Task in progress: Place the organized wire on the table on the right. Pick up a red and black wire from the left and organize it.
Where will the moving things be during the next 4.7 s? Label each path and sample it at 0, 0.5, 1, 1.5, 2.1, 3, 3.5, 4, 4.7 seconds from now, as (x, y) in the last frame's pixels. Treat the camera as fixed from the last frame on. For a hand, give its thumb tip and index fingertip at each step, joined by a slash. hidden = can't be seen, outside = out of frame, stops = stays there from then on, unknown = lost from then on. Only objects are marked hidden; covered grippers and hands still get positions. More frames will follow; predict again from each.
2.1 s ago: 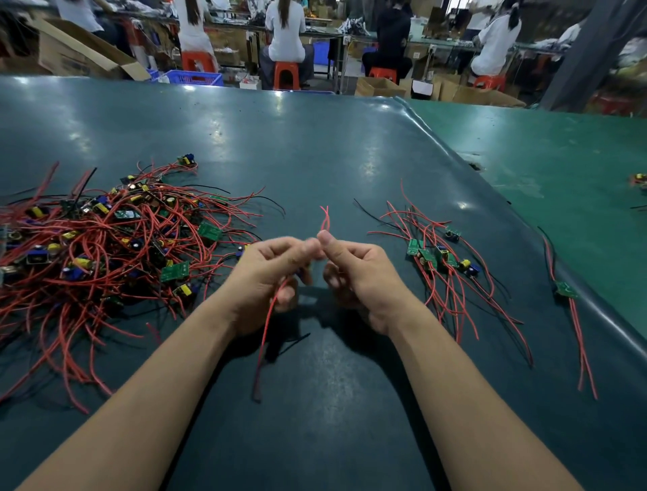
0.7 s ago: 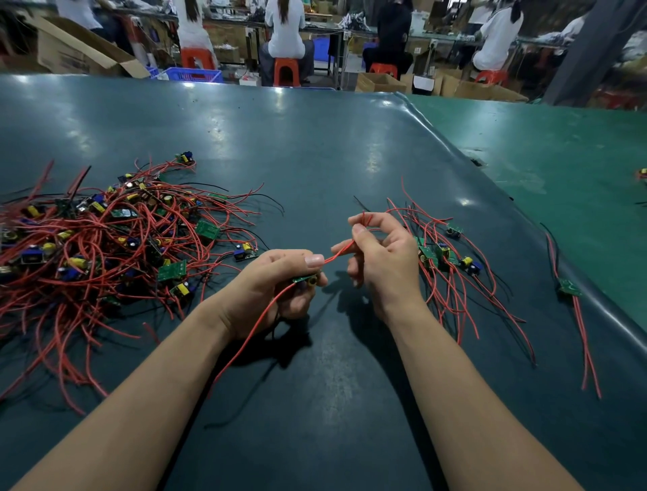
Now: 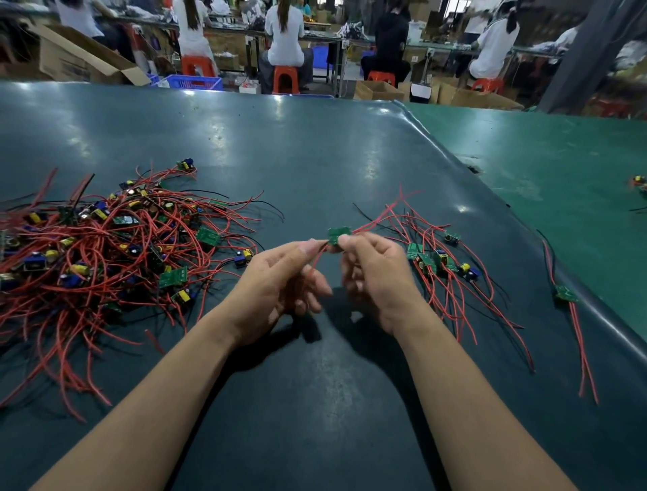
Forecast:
small circuit board with red and black wires: (339, 236) (444, 237) hidden hidden hidden hidden hidden hidden hidden
small circuit board with red and black wires: (243, 257) (243, 257) (243, 257) (243, 257) (309, 250) (300, 253) (306, 250) (309, 254) (299, 253)
left hand: (320, 246)/(334, 255) (255, 231)/(262, 226) (259, 233)/(266, 231) (239, 252)/(229, 254) (296, 251)/(295, 237) (301, 249)/(298, 242) (321, 263)/(306, 250) (322, 264)/(307, 256) (311, 257)/(296, 253)
right hand: (338, 239)/(332, 252) (425, 232)/(412, 236) (380, 230)/(379, 228) (337, 251)/(330, 259) (318, 238)/(310, 250) (341, 240)/(332, 256) (324, 244)/(324, 246) (369, 222)/(365, 239) (380, 235)/(380, 238)

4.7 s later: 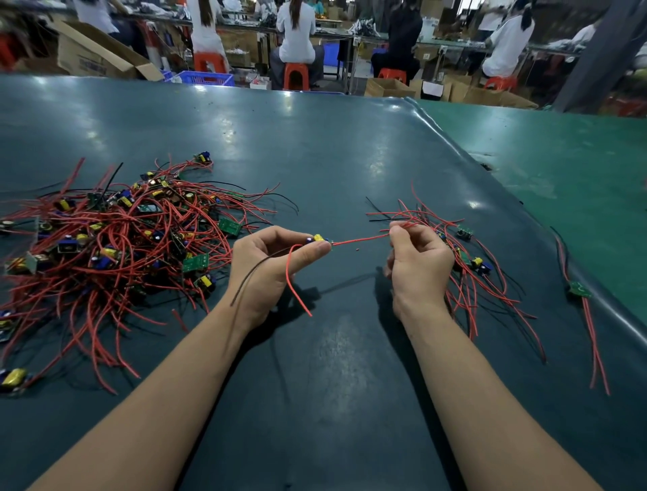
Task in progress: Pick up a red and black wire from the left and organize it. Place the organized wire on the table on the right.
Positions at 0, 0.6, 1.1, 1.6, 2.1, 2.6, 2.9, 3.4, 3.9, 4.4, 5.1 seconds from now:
small circuit board with red and black wires: (317, 241) (298, 260) (333, 275) (332, 289) (327, 289) (324, 292) (325, 277) (321, 284) (347, 237) (439, 245) hidden
left hand: (329, 246)/(314, 242) (309, 219)/(299, 245) (337, 246)/(340, 265) (344, 264)/(348, 284) (339, 263)/(343, 283) (341, 269)/(343, 288) (335, 252)/(340, 272) (339, 258)/(337, 277) (302, 213)/(320, 224) (278, 211)/(289, 226) (239, 245)/(230, 225)
right hand: (394, 228)/(394, 230) (349, 236)/(344, 235) (345, 239)/(328, 245) (373, 225)/(366, 240) (368, 227)/(362, 222) (381, 221)/(370, 225) (390, 205)/(368, 220) (422, 214)/(409, 218) (337, 235)/(335, 253) (405, 230)/(397, 232) (360, 238)/(354, 238)

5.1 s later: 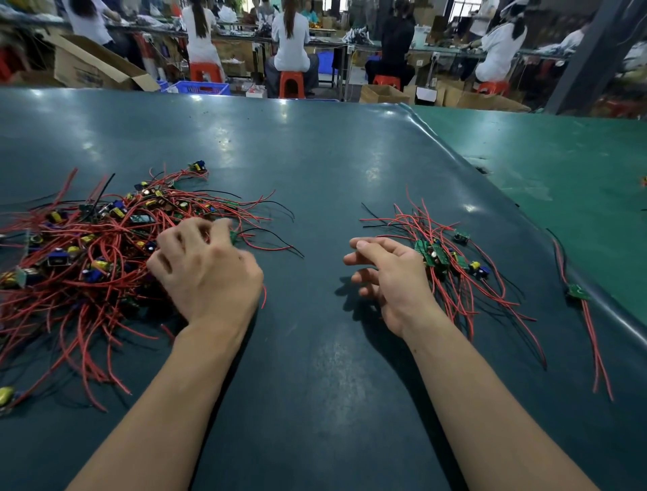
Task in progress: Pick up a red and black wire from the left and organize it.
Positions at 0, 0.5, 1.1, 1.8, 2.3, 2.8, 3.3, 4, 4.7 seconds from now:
small circuit board with red and black wires: hidden hidden (313, 245) (324, 250) (328, 257) (320, 267) (328, 255) (317, 264) (282, 224)
left hand: (234, 254)/(225, 234) (240, 232)/(247, 210) (299, 238)/(294, 231) (314, 250)/(314, 245) (330, 264)/(331, 253) (323, 270)/(320, 264) (324, 263)/(324, 252) (317, 268)/(314, 260) (273, 217)/(275, 219)
right hand: (356, 244)/(350, 245) (352, 245)/(347, 246) (321, 253)/(325, 246) (345, 230)/(348, 250) (349, 231)/(343, 239) (400, 229)/(396, 224) (332, 248)/(329, 254) (413, 215)/(397, 225) (352, 245)/(368, 233)

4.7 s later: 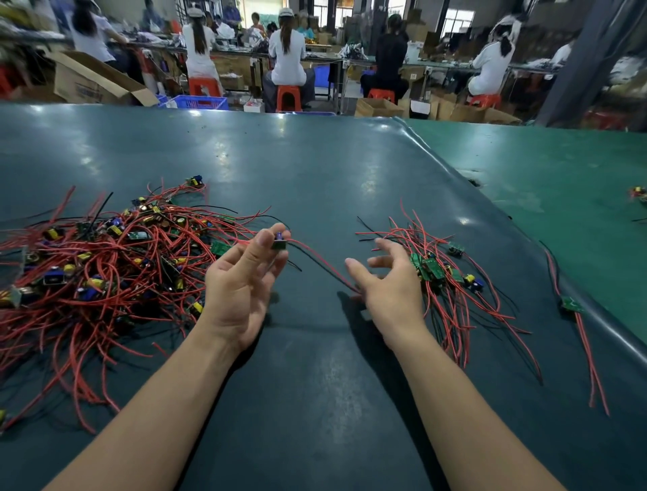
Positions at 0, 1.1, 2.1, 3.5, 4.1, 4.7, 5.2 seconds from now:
small circuit board with red and black wires: (278, 241) (321, 310) (300, 306) (302, 304) (312, 319) (307, 315) (303, 301)
left hand: (268, 235)/(271, 236) (337, 286)/(339, 306) (324, 283)/(321, 307) (334, 286)/(324, 304) (343, 297)/(333, 324) (347, 295)/(330, 318) (327, 277)/(324, 299)
right hand: (348, 260)/(364, 248) (338, 257)/(330, 259) (345, 264)/(339, 253) (365, 244)/(358, 239) (371, 250)/(366, 257) (393, 246)/(396, 255) (376, 225)/(354, 246)

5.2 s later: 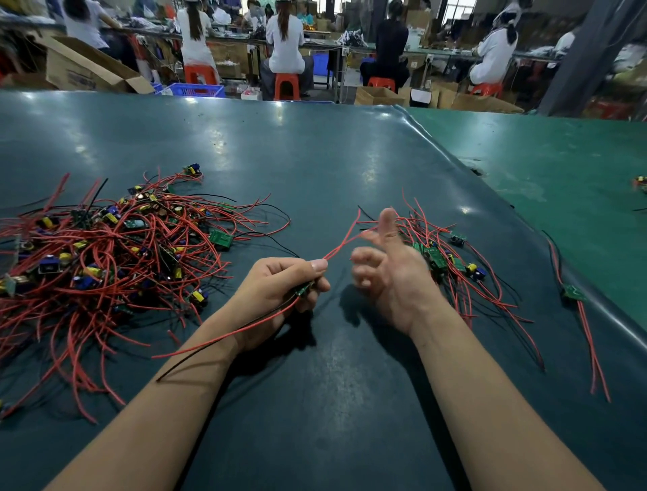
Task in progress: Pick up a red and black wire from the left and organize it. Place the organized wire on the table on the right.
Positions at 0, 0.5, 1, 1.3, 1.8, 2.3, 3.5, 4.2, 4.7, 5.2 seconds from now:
small circuit board with red and black wires: (303, 289) (311, 295) (315, 262) (394, 209) (435, 260) stops
small circuit board with red and black wires: (220, 239) (220, 239) (220, 239) (220, 239) (220, 239) (220, 239) (298, 241) (309, 261) (308, 255) (304, 253)
left hand: (328, 264)/(324, 287) (334, 266)/(333, 295) (302, 236)/(338, 259) (216, 214)/(272, 229) (271, 232)/(269, 251) (225, 265)/(219, 269) (294, 242)/(292, 224) (317, 271)/(313, 258) (316, 266)/(308, 252) (312, 265)/(307, 251)
right hand: (377, 212)/(355, 234) (388, 219)/(375, 223) (307, 264)/(312, 288) (382, 212)/(374, 217) (395, 236)/(385, 232) (367, 236)/(354, 235) (326, 253)/(301, 267) (332, 246)/(329, 248) (367, 242)/(366, 231) (376, 231)/(375, 223)

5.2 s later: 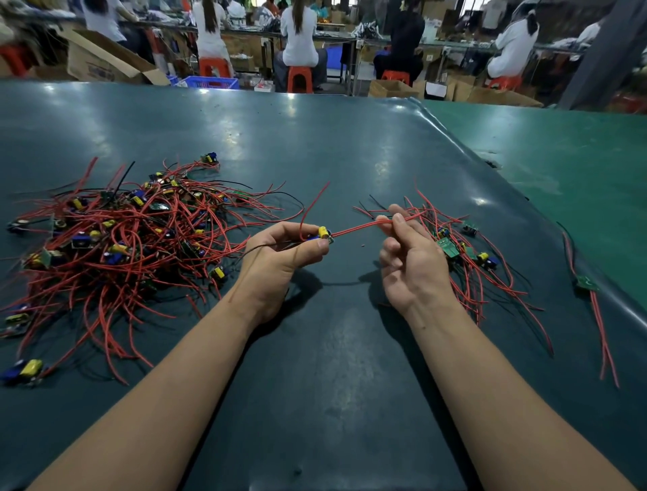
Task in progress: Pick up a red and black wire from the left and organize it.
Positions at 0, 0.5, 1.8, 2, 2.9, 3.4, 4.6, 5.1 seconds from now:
small circuit board with red and black wires: (319, 235) (319, 236) (317, 264) (330, 280) (335, 280) (334, 285) (334, 272) (323, 260)
left hand: (327, 248)/(323, 235) (328, 248)/(323, 235) (334, 237)/(331, 254) (362, 265)/(342, 280) (347, 256)/(354, 274) (351, 261)/(355, 286) (343, 248)/(352, 270) (339, 236)/(345, 259)
right hand: (389, 218)/(389, 210) (402, 228)/(408, 219) (338, 230)/(325, 243) (332, 244)/(328, 255) (342, 235)/(331, 238) (367, 220)/(362, 221) (362, 220)/(346, 239) (425, 206)/(409, 211)

